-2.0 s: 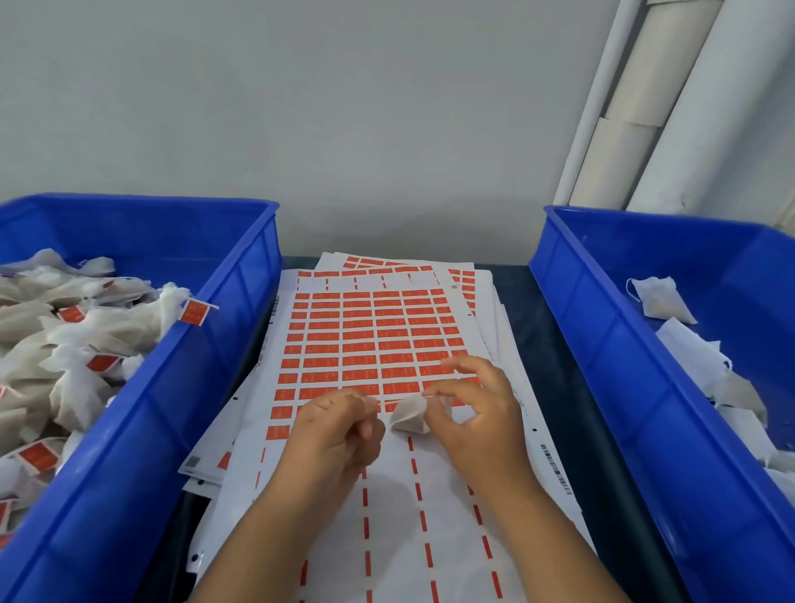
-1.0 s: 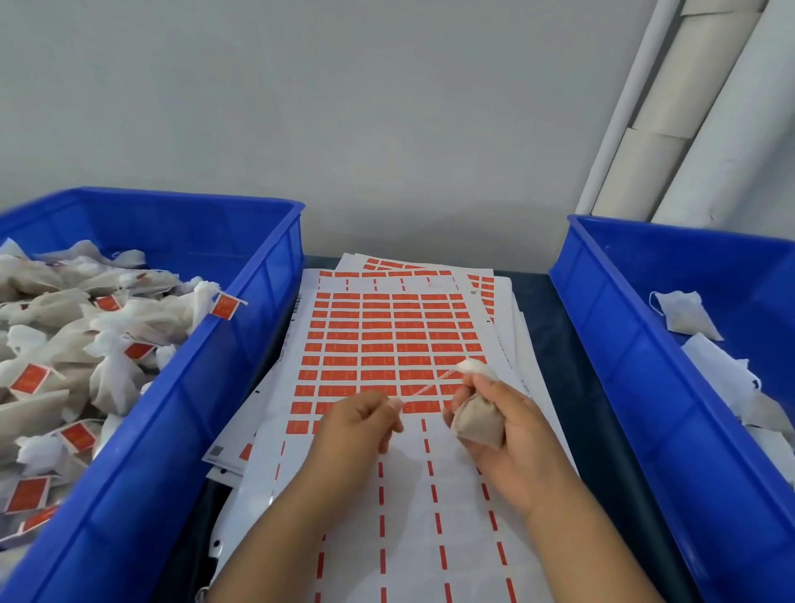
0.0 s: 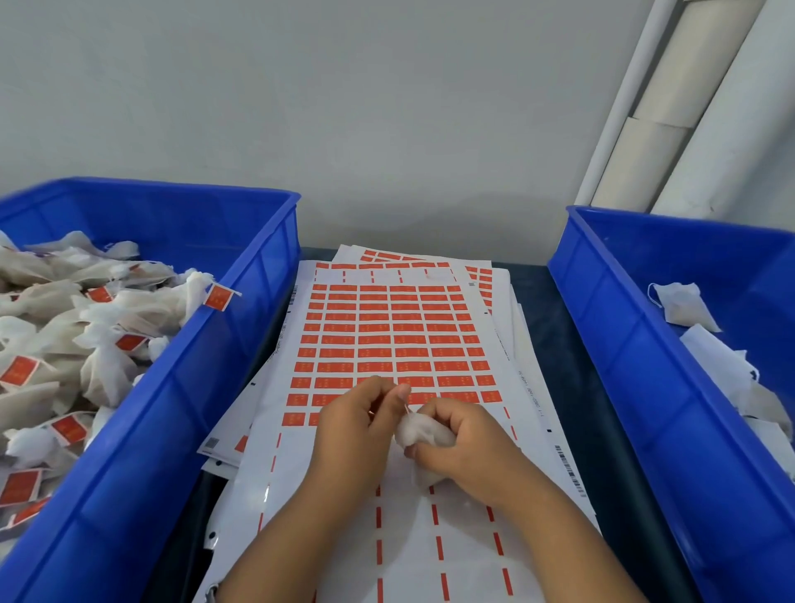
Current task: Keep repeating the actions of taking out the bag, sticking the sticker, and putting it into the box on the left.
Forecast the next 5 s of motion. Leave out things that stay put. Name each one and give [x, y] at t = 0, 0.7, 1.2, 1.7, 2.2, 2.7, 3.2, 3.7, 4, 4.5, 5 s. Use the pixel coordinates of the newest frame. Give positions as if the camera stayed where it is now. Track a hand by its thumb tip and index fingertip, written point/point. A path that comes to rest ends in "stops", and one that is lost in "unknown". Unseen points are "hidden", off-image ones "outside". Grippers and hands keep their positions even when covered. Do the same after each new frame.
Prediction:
white drawstring tea bag: [427, 444] [431, 421] [436, 423] [446, 421] [443, 426] [442, 432] [440, 434] [435, 442] [431, 453] [392, 474] [401, 471]
left hand: [406, 381]/[410, 400] [404, 391]/[413, 406] [408, 387]/[411, 400] [433, 408]/[436, 390] [426, 405]/[427, 380] [431, 403]/[430, 389] [405, 400]/[418, 421] [384, 377]/[398, 389] [359, 366]/[372, 367] [390, 380]/[391, 413] [375, 347]/[389, 376]
right hand: [395, 437]/[405, 431] [405, 402]/[416, 391] [416, 394]/[421, 396] [433, 381]/[426, 384] [429, 387]/[421, 387] [426, 398]/[411, 381] [421, 389]/[425, 372] [409, 410]/[407, 382] [397, 431]/[387, 402] [398, 408]/[386, 418] [415, 409]/[396, 389]

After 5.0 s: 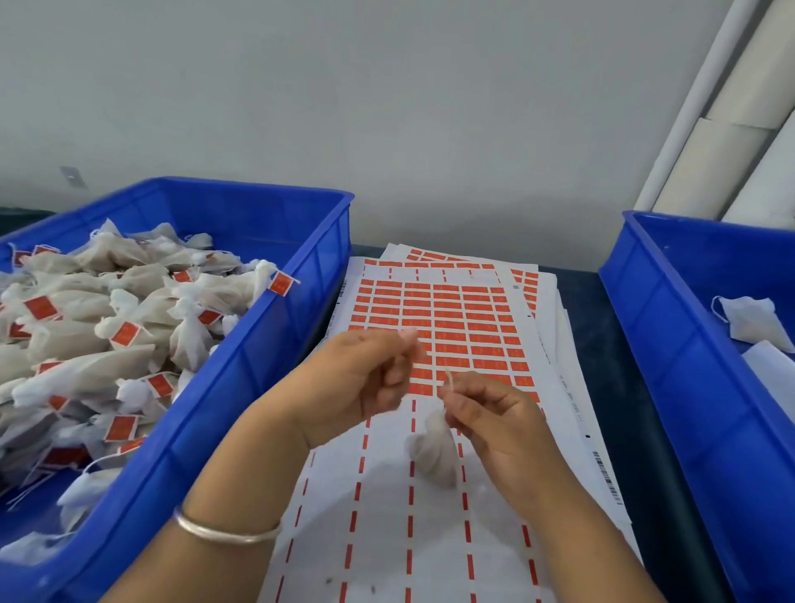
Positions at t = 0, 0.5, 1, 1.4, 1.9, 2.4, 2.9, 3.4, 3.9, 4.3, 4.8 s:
white drawstring tea bag: [435, 450] [439, 452] [437, 457] [437, 457] [437, 458] [439, 456] [446, 453] [452, 458] [451, 451] [449, 455] [446, 447]
red sticker tag: [350, 395] [350, 395] [350, 395] [349, 400] [348, 406] [347, 412] [308, 363] [479, 372] [482, 386] [489, 392] [493, 400]
left hand: [417, 336]/[428, 363] [386, 412]/[361, 369] [384, 412]/[368, 376] [383, 412]/[369, 384] [376, 402]/[369, 385] [375, 399]/[365, 388] [296, 356]/[305, 363] [452, 359]/[470, 368] [449, 370]/[471, 376] [464, 374]/[483, 376] [499, 400]/[497, 392]
right hand: [451, 395]/[434, 376] [451, 399]/[434, 384] [446, 402]/[431, 390] [442, 403]/[428, 393] [443, 402]/[428, 392] [444, 401]/[436, 387] [469, 384]/[455, 375] [485, 371]/[472, 370] [486, 366]/[481, 369] [487, 366]/[480, 365] [489, 369]/[483, 361]

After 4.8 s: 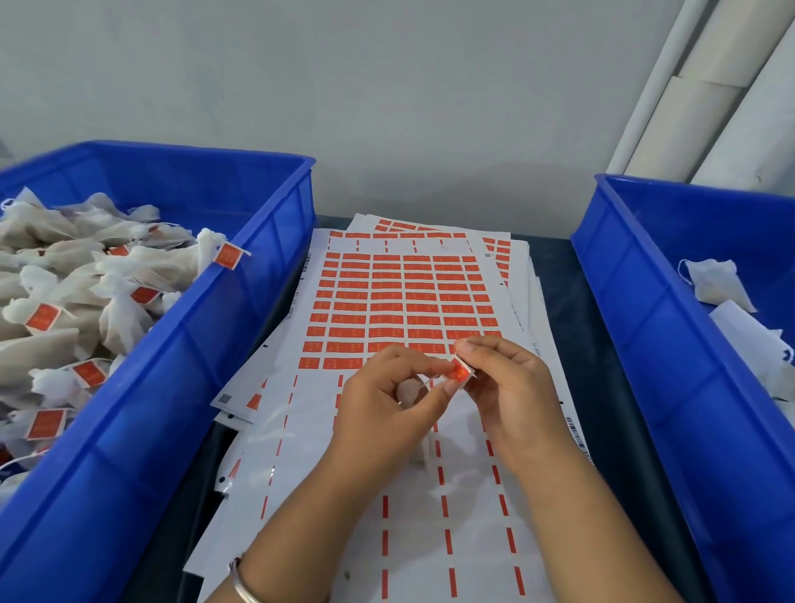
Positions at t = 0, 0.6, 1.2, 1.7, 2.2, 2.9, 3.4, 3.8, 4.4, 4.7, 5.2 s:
white drawstring tea bag: [415, 423] [407, 434] [408, 429] [397, 388] [209, 170] [182, 255] stops
white drawstring tea bag: [750, 338] [750, 338] [750, 338] [750, 338] [750, 338] [750, 338] [750, 338] [750, 338] outside [633, 210] [445, 329]
red sticker tag: [460, 372] [437, 361] [443, 356] [443, 350] [202, 118] [153, 228] stops
left hand: [468, 371]/[466, 363] [437, 354]/[430, 346] [444, 363]/[432, 357] [409, 350]/[400, 353] [199, 136]/[195, 134] [325, 254]/[297, 207] [398, 367]/[404, 353] [402, 375]/[411, 364] [404, 375]/[417, 368] [403, 371]/[415, 364] [387, 345]/[399, 350]
right hand: [459, 340]/[452, 332] [430, 360]/[436, 332] [447, 348]/[456, 326] [443, 346]/[448, 328] [442, 355]/[435, 347] [435, 366]/[427, 361] [503, 293]/[497, 298] outside outside [692, 151]/[686, 152] [432, 334]/[428, 348]

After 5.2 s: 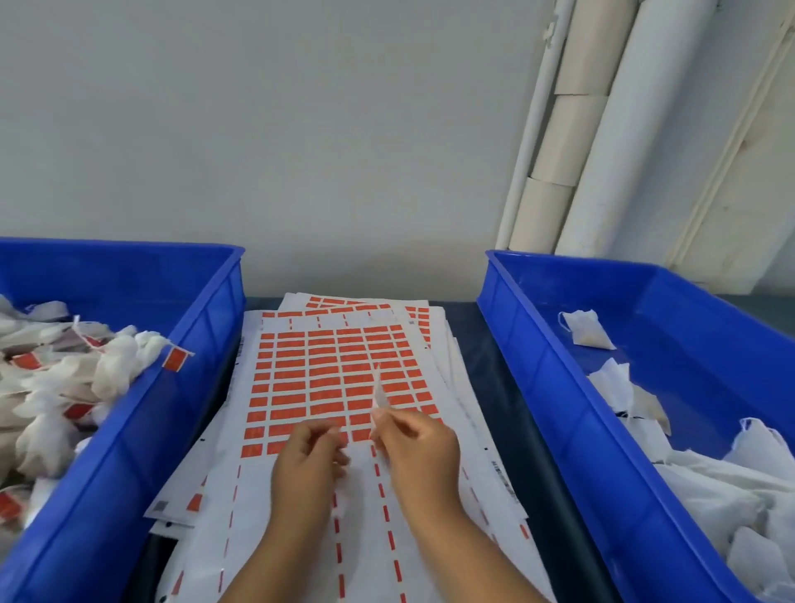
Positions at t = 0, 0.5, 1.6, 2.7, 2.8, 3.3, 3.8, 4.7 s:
white drawstring tea bag: [380, 400] [388, 424] [399, 423] [369, 480] [375, 486] [428, 421] [382, 461] [377, 484]
left hand: [329, 421]/[340, 424] [357, 421]/[373, 424] [367, 430]/[375, 427] [293, 404]/[301, 402] [293, 407]/[303, 405] [371, 438]/[371, 445] [362, 428]/[368, 431] [357, 426]/[365, 433]
right hand: [369, 406]/[366, 420] [358, 443]/[358, 435] [373, 440]/[377, 425] [342, 488]/[348, 487] [347, 490]/[354, 504] [401, 406]/[400, 405] [353, 463]/[356, 458] [350, 465]/[359, 426]

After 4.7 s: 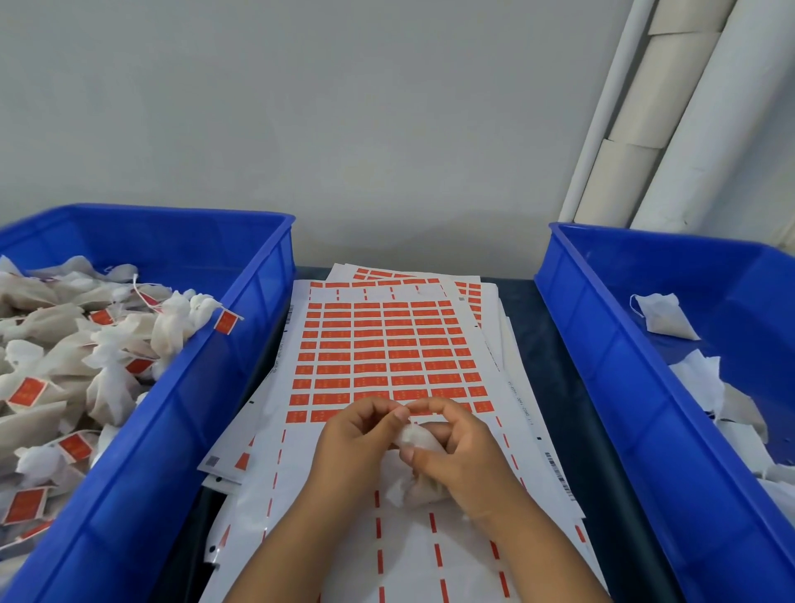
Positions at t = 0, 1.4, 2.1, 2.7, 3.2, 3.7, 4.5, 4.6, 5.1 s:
white drawstring tea bag: [421, 463] [420, 461] [460, 422] [424, 441] [426, 442] [437, 427] [444, 444] stops
left hand: [402, 402]/[410, 409] [392, 394]/[404, 403] [363, 389]/[369, 397] [403, 402]/[411, 403] [405, 407]/[418, 418] [404, 412]/[407, 419] [433, 427]/[433, 407] [436, 430]/[434, 415] [428, 424]/[419, 431]
right hand: [394, 441]/[404, 402] [399, 433]/[402, 405] [442, 395]/[431, 379] [393, 441]/[397, 435] [404, 437]/[410, 431] [420, 406]/[425, 407] [426, 411]/[429, 393] [426, 410]/[428, 393] [422, 411]/[415, 398]

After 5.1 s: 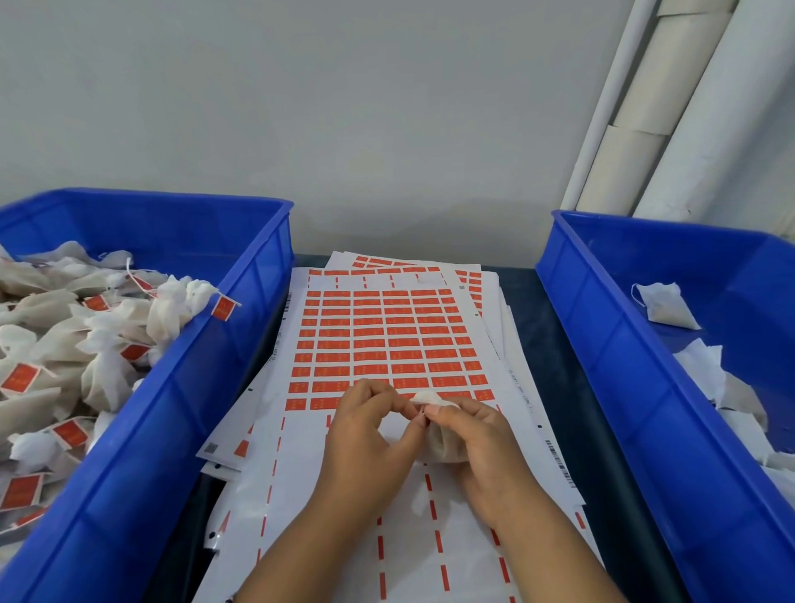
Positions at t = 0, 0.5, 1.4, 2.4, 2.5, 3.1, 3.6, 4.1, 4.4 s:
white drawstring tea bag: [442, 430] [449, 424] [433, 471] [563, 443] [560, 446] [544, 454] [535, 456] stops
left hand: [429, 411]/[420, 418] [435, 409]/[423, 396] [387, 376]/[389, 379] [510, 404]/[469, 361] [506, 407]/[469, 365] [487, 427]/[489, 392] [495, 402]/[482, 392] [504, 409]/[482, 400] [498, 407]/[483, 400]
right hand: [423, 399]/[416, 385] [431, 392]/[426, 383] [393, 458]/[382, 418] [570, 369]/[546, 365] [566, 370]/[544, 374] [543, 380]/[522, 385] [527, 382]/[510, 395] [523, 384]/[505, 383] [524, 383]/[505, 390]

